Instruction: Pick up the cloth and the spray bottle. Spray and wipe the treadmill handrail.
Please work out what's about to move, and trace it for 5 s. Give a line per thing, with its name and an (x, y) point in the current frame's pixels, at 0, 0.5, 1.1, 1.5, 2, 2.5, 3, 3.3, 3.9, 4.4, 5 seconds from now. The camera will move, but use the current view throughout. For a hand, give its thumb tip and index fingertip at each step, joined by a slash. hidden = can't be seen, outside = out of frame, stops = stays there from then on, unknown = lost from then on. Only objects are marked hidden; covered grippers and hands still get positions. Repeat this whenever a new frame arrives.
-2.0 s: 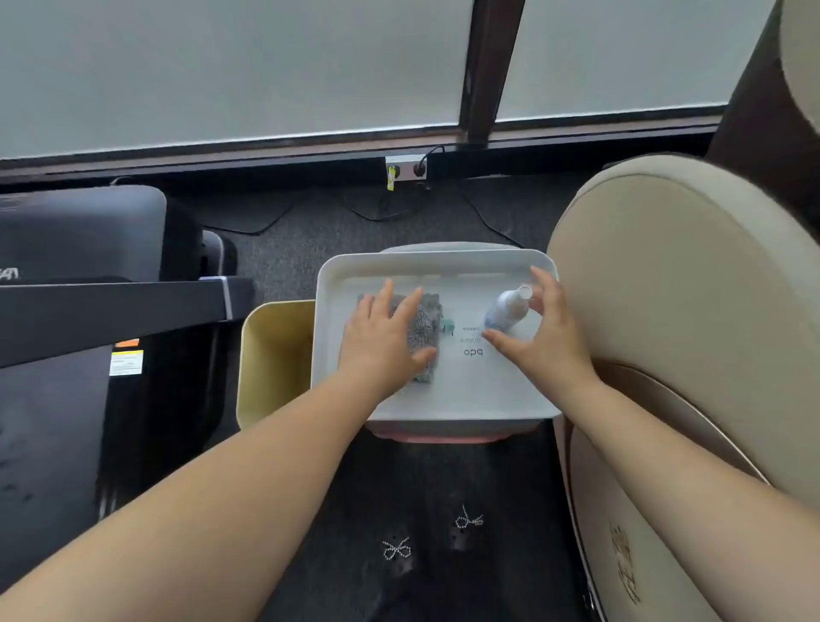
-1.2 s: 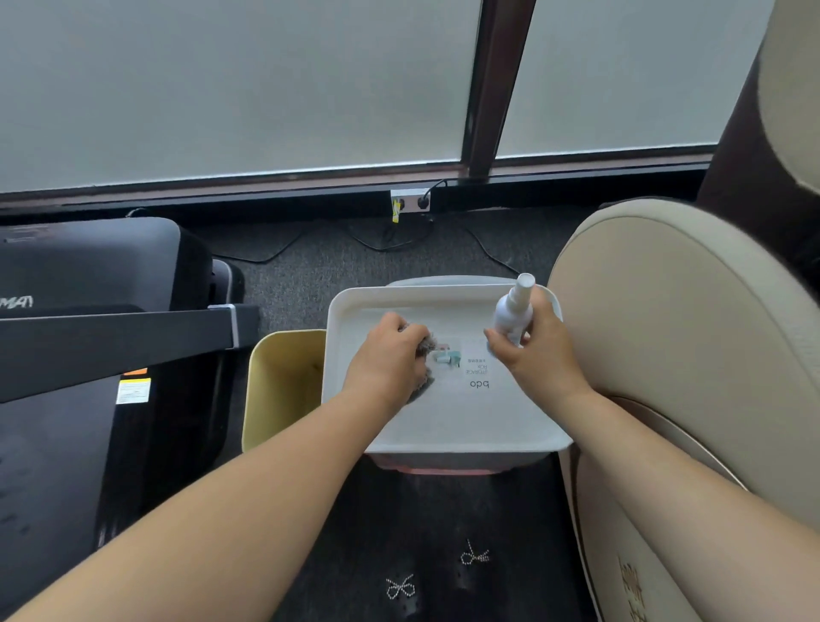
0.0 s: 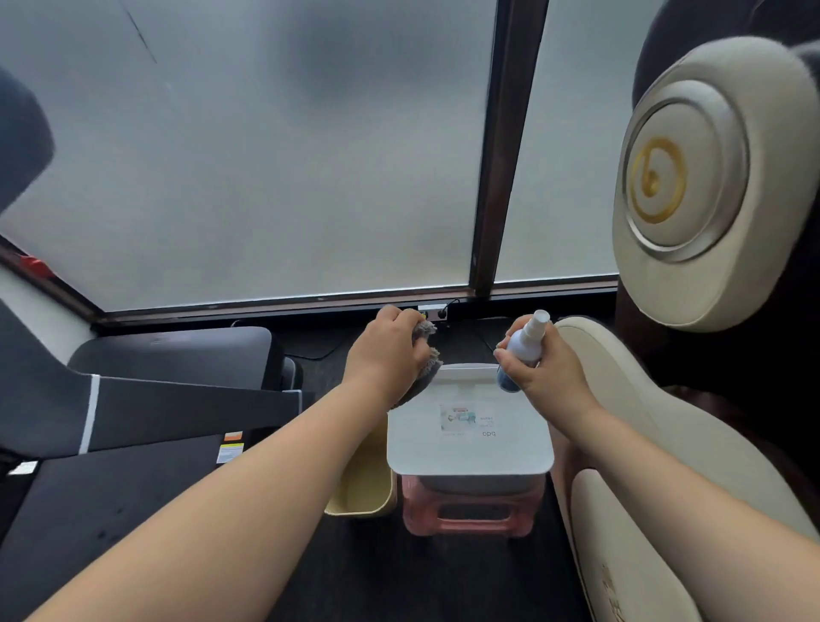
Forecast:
gray cleaning cloth: (424, 358) (350, 437) outside outside hidden hidden hidden hidden hidden outside outside
white spray bottle with blue label: (523, 351) (495, 402) outside outside outside outside outside outside outside outside outside
left hand: (423, 331)/(422, 320) (338, 393)/(336, 377) outside unknown
right hand: (500, 352)/(511, 341) (455, 404)/(473, 371) outside unknown

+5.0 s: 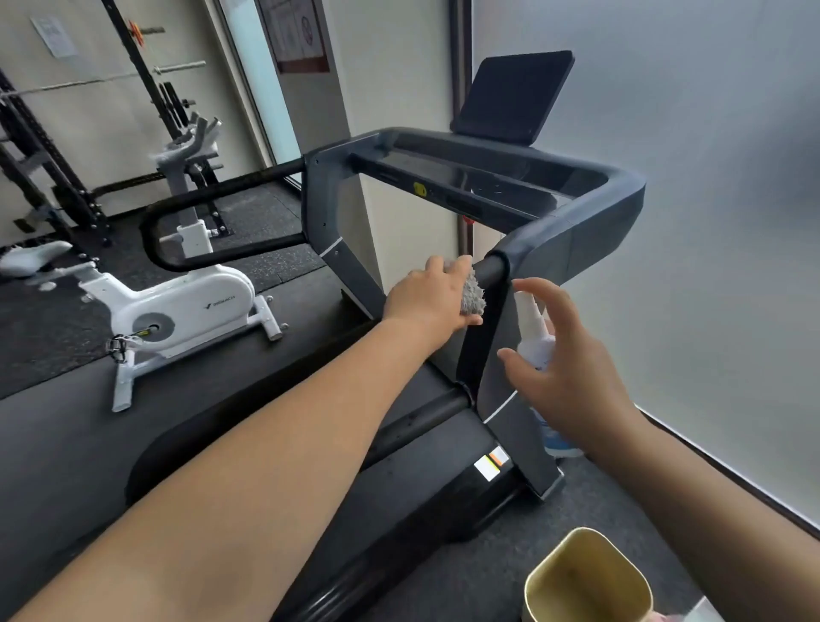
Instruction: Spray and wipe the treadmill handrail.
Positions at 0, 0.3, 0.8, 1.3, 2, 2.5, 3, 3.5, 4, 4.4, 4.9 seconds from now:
gray cleaning cloth: (470, 294) (437, 309) (285, 382) (456, 301) (279, 397) (270, 497) (258, 491) (281, 481) (404, 428) (404, 435) (392, 442)
white spray bottle with blue label: (543, 369) (524, 368) (469, 380) (516, 383) (493, 436) (407, 490) (423, 480) (432, 486) (490, 464) (494, 458) (485, 452)
left hand: (476, 315)/(462, 261) (447, 332)/(431, 276) (296, 384)/(275, 358) (454, 318)/(451, 260) (255, 438)/(273, 366) (271, 519)/(257, 468) (264, 507)/(242, 463) (287, 499)/(267, 454) (418, 443)/(396, 403) (401, 458)/(396, 404) (399, 462)/(373, 426)
right hand: (503, 350)/(511, 282) (485, 347)/(493, 282) (430, 361)/(432, 298) (476, 363)/(482, 295) (454, 421)/(450, 361) (381, 477)/(370, 428) (396, 466)/(387, 425) (397, 471)/(389, 416) (455, 450)/(454, 396) (459, 446)/(457, 392) (452, 442)/(451, 386)

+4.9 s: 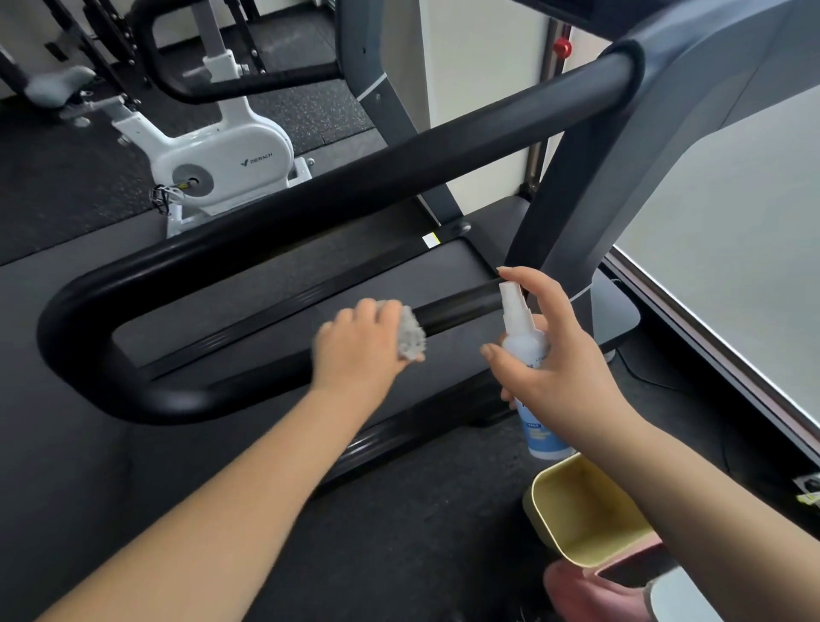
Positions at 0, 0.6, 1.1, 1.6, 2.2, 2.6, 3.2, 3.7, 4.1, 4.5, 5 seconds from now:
gray cleaning cloth: (409, 333) (407, 336) (401, 339) (373, 349) (325, 369) (516, 298) (346, 359) (307, 401) (224, 449) (70, 468) outside
white spray bottle with blue label: (530, 372) (535, 363) (558, 357) (518, 359) (539, 358) (582, 358) (558, 364) (487, 408) (287, 492) (17, 603) outside
left hand: (414, 358)/(388, 311) (392, 363)/(399, 301) (393, 364)/(383, 315) (344, 371)/(359, 312) (297, 368)/(305, 340) (497, 292)/(489, 274) (312, 368)/(334, 315) (338, 396)/(316, 360) (240, 458)/(242, 421) (76, 482)/(99, 443) outside
right hand: (484, 350)/(497, 272) (488, 338)/(506, 260) (507, 332)/(529, 253) (467, 332)/(485, 254) (484, 328)/(509, 244) (523, 336)/(545, 247) (499, 336)/(527, 246) (432, 374)/(434, 280) (277, 427)/(233, 368) (53, 509)/outside outside

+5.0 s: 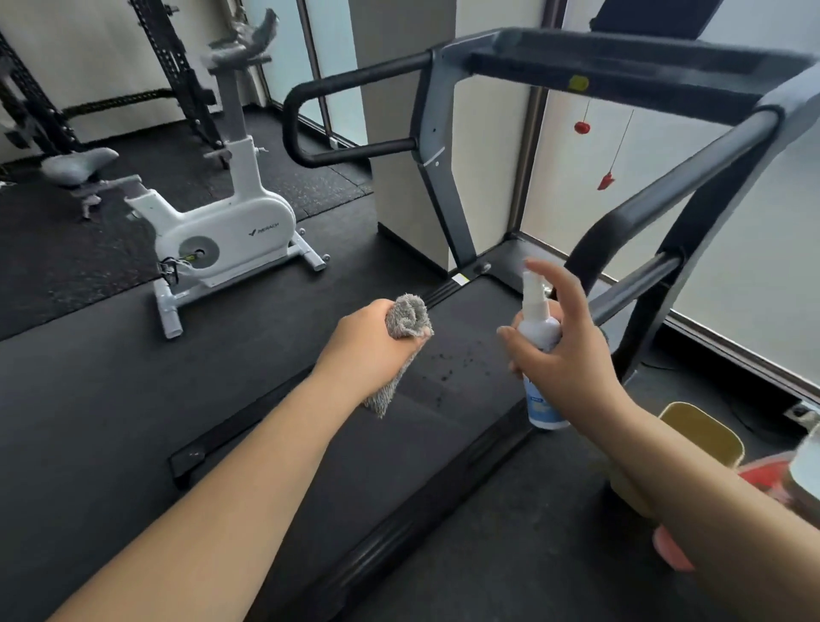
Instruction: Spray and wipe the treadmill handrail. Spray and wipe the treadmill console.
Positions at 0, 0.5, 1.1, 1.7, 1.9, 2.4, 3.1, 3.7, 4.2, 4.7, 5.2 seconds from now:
gray cleaning cloth: (404, 333) (291, 277) (367, 179) (416, 112) (424, 76) outside outside outside outside (552, 32) (577, 47)
white spray bottle with blue label: (542, 350) (398, 308) (459, 192) (494, 125) (496, 76) (546, 3) (598, 10) (562, 43) (626, 38) (659, 32) (659, 26)
left hand: (427, 325)/(409, 318) (313, 262)/(299, 260) (386, 158)/(370, 166) (434, 91)/(424, 102) (441, 51)/(433, 67) outside outside outside outside (556, 34)/(552, 28) (580, 47)/(593, 51)
right hand: (501, 329)/(523, 264) (381, 282)/(393, 223) (444, 176)/(460, 125) (485, 112)/(505, 62) (491, 67)/(511, 13) outside (591, 5)/outside (558, 37)/(569, 22) (622, 35)/(640, 15) (656, 28)/(684, 3) (658, 26)/outside

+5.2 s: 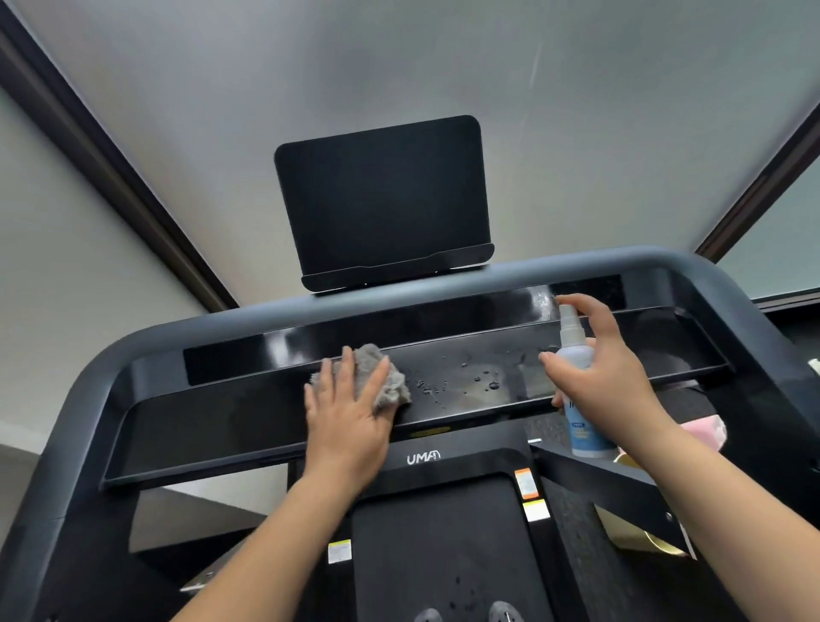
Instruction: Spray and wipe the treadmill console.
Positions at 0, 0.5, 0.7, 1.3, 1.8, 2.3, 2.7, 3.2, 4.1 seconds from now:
gray cleaning cloth: (368, 380) (566, 336) (620, 333) (555, 342) (289, 385) (233, 388) (404, 350) (597, 333) (528, 350)
white spray bottle with blue label: (580, 382) (702, 389) (743, 396) (706, 396) (603, 390) (611, 398) (647, 392) (749, 392) (676, 396)
left hand: (393, 397)/(385, 355) (619, 369)/(601, 324) (672, 362)/(662, 319) (572, 374)/(588, 335) (314, 407)/(314, 370) (267, 395)/(257, 363) (437, 365)/(434, 326) (630, 360)/(635, 324) (551, 380)/(560, 340)
right hand: (544, 355)/(553, 300) (652, 356)/(678, 295) (688, 364)/(717, 300) (652, 362)/(676, 300) (561, 365)/(578, 300) (567, 369)/(585, 306) (601, 363)/(623, 297) (694, 363)/(724, 296) (623, 371)/(647, 304)

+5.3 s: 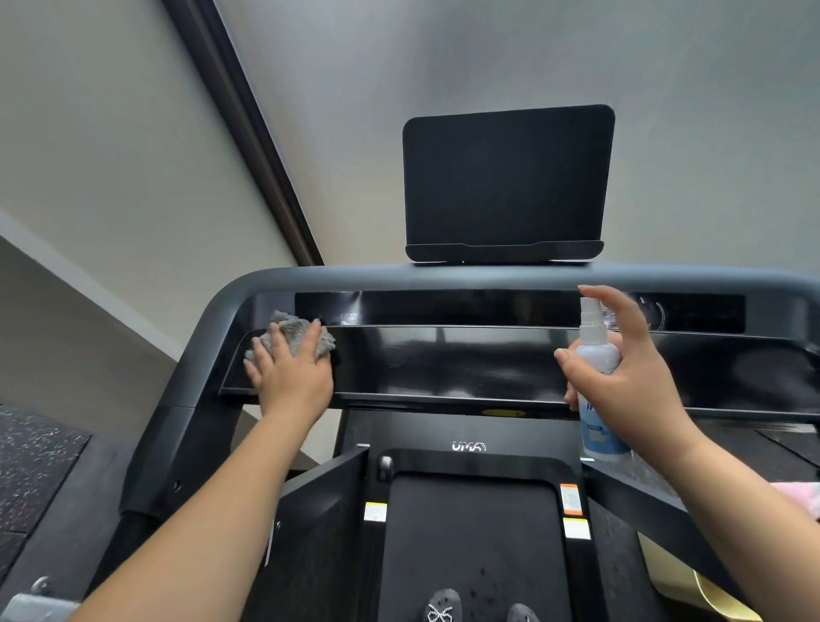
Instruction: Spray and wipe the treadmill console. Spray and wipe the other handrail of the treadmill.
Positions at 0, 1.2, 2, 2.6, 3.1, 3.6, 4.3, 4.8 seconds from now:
gray cleaning cloth: (293, 341) (480, 378) outside outside hidden hidden outside outside
white spray bottle with blue label: (598, 380) (676, 425) outside outside outside outside outside outside
left hand: (321, 349)/(315, 319) (453, 395)/(487, 355) outside outside unknown
right hand: (561, 354)/(579, 288) (627, 390)/(654, 324) (257, 614)/(209, 582) outside outside outside outside outside

